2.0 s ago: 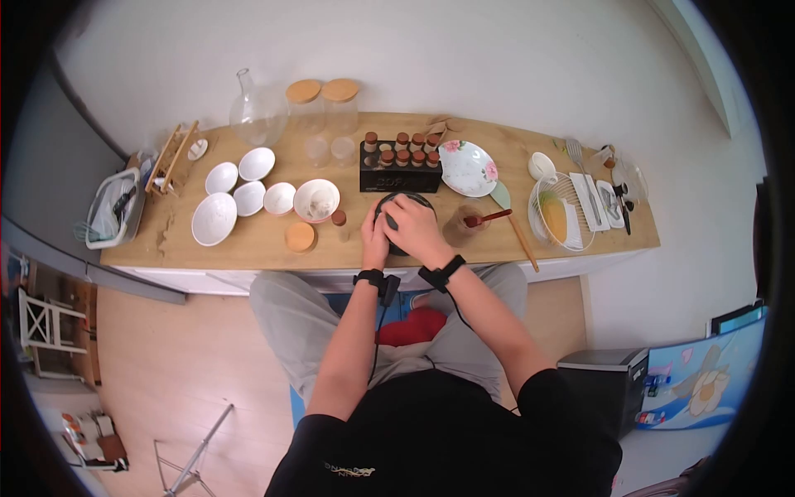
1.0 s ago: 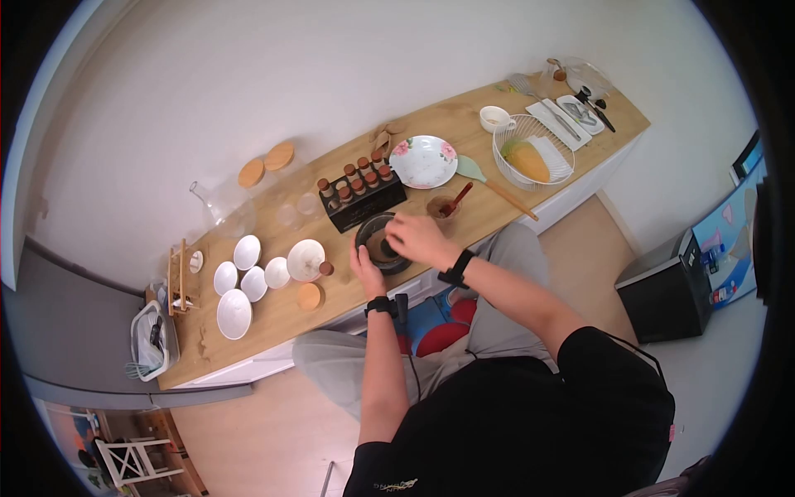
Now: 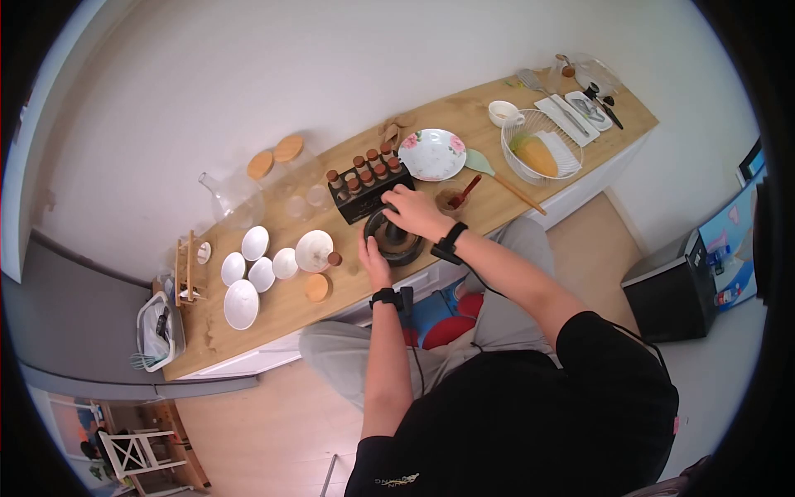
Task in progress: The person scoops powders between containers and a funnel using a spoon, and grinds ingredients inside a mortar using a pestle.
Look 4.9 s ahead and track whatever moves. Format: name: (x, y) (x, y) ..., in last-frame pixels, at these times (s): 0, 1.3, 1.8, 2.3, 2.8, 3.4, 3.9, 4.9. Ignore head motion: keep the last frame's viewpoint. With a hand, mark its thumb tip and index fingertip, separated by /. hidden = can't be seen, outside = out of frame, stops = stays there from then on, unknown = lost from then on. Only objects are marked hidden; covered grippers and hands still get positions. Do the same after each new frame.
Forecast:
dark stone pestle: (393, 222) (400, 228) (397, 224) (383, 223) (374, 234) (376, 241) (385, 238) (396, 226)
right hand: (387, 211)/(389, 203) (400, 223)/(403, 214) (393, 214)/(395, 204) (375, 217)/(376, 206) (370, 236)/(368, 226) (371, 242)/(371, 234) (384, 239)/(385, 231) (392, 209)/(395, 200)

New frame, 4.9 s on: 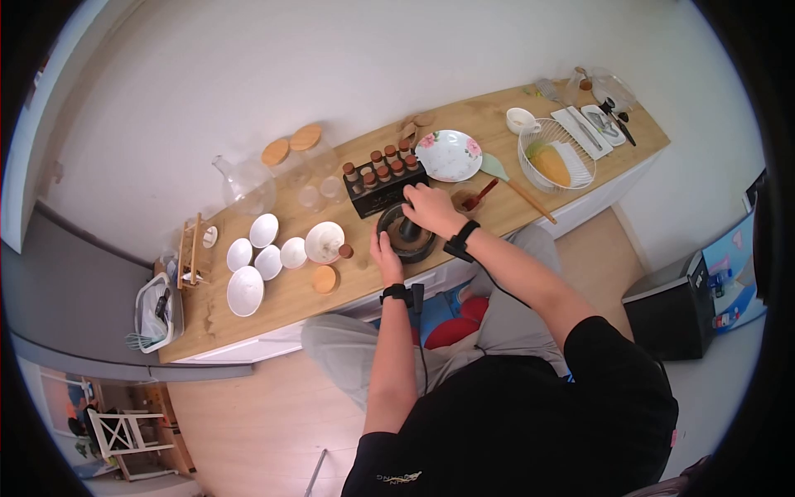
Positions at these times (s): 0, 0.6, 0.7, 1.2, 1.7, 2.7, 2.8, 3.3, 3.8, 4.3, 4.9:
dark stone pestle: (410, 222) (409, 221) (414, 227) (411, 220) (401, 219) (390, 233) (391, 226) (391, 231) (406, 234) (412, 228) (412, 227)
right hand: (408, 205)/(411, 197) (405, 206)/(410, 196) (416, 220)/(420, 210) (409, 210)/(413, 199) (393, 210)/(395, 199) (389, 233)/(389, 227) (386, 224)/(386, 216) (392, 232)/(391, 225) (406, 227)/(408, 222) (415, 212)/(417, 211) (414, 213)/(416, 211)

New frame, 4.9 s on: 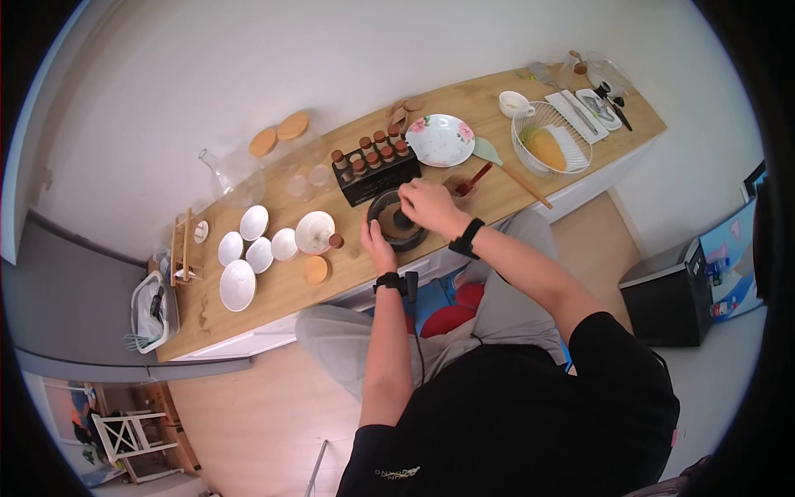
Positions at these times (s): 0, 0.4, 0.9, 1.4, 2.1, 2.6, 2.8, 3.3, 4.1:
dark stone pestle: (404, 215) (389, 211) (378, 214) (385, 219) (386, 212) (381, 218) (398, 211) (384, 212) (403, 214)
right hand: (405, 200)/(407, 198) (382, 199)/(382, 193) (373, 216)/(372, 208) (379, 226)/(380, 219) (378, 205)/(378, 197) (375, 224)/(374, 219) (390, 191)/(390, 187) (376, 207)/(375, 201) (401, 201)/(403, 197)

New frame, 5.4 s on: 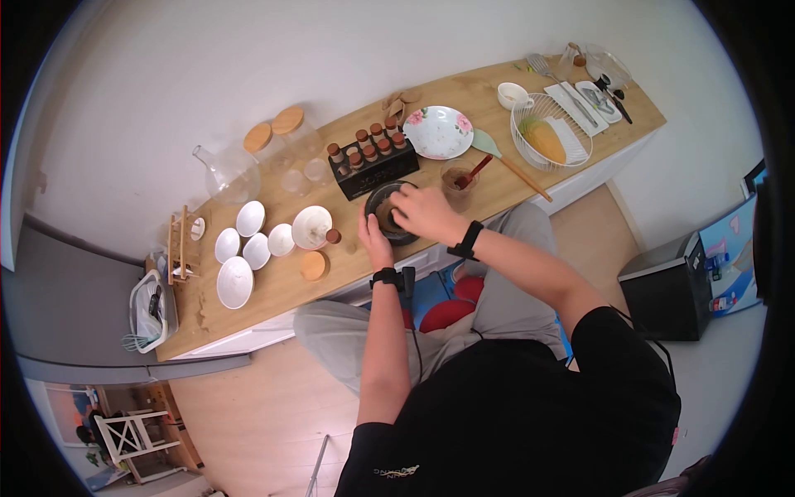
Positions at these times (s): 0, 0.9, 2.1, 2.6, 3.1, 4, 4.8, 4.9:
dark stone pestle: (397, 215) (393, 202) (398, 200) (388, 202) (378, 206) (399, 216) (378, 216) (383, 199)
right hand: (397, 212)/(399, 202) (384, 183)/(388, 176) (390, 184)/(394, 174) (377, 192)/(378, 182) (373, 208)/(372, 197) (406, 218)/(409, 210) (374, 221)/(369, 207) (377, 202)/(375, 188)

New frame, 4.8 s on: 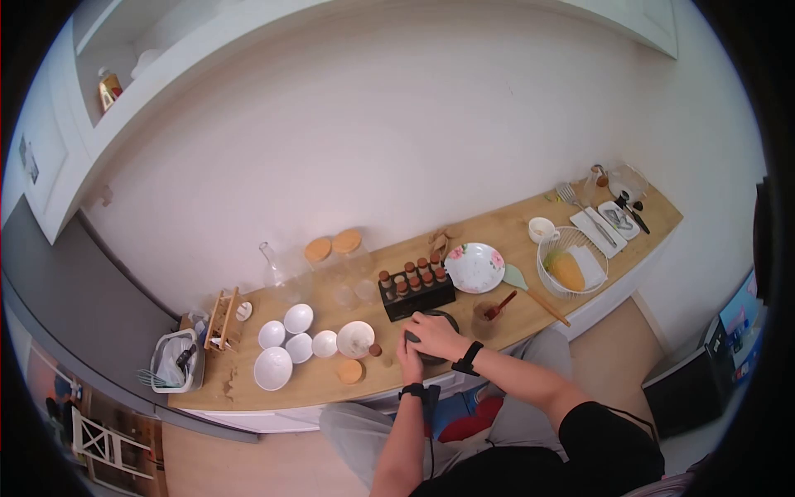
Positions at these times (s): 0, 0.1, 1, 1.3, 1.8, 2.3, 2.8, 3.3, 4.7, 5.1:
dark stone pestle: (416, 338) (422, 324) (429, 349) (434, 324) (427, 326) (419, 330) (415, 341) (423, 348) (425, 326) (425, 349)
right hand: (412, 341)/(409, 329) (417, 326)/(416, 314) (424, 350)/(423, 340) (429, 319)/(430, 310) (420, 316)/(421, 308) (412, 325)/(411, 315) (409, 341)/(408, 332) (419, 347)/(418, 339) (419, 324)/(419, 315) (421, 348)/(420, 341)

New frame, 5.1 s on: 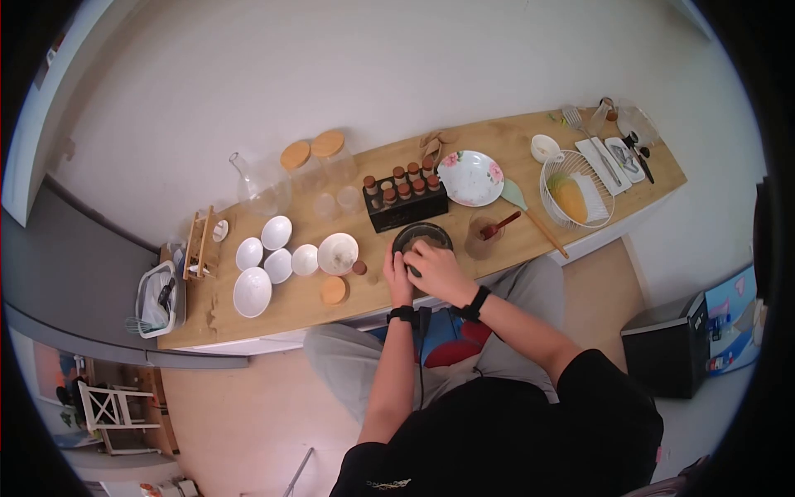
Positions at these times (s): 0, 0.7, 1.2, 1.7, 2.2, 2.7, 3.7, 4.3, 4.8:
dark stone pestle: (416, 270) (412, 242) (409, 256) (409, 258) (413, 265) (417, 270) (434, 251) (437, 260) (444, 218)
right hand: (411, 268)/(411, 261) (407, 236)/(407, 227) (405, 257)/(403, 245) (405, 259)/(403, 248) (408, 264)/(406, 255) (416, 271)/(415, 263) (433, 249)/(437, 235) (437, 259)/(446, 246) (457, 212)/(458, 209)

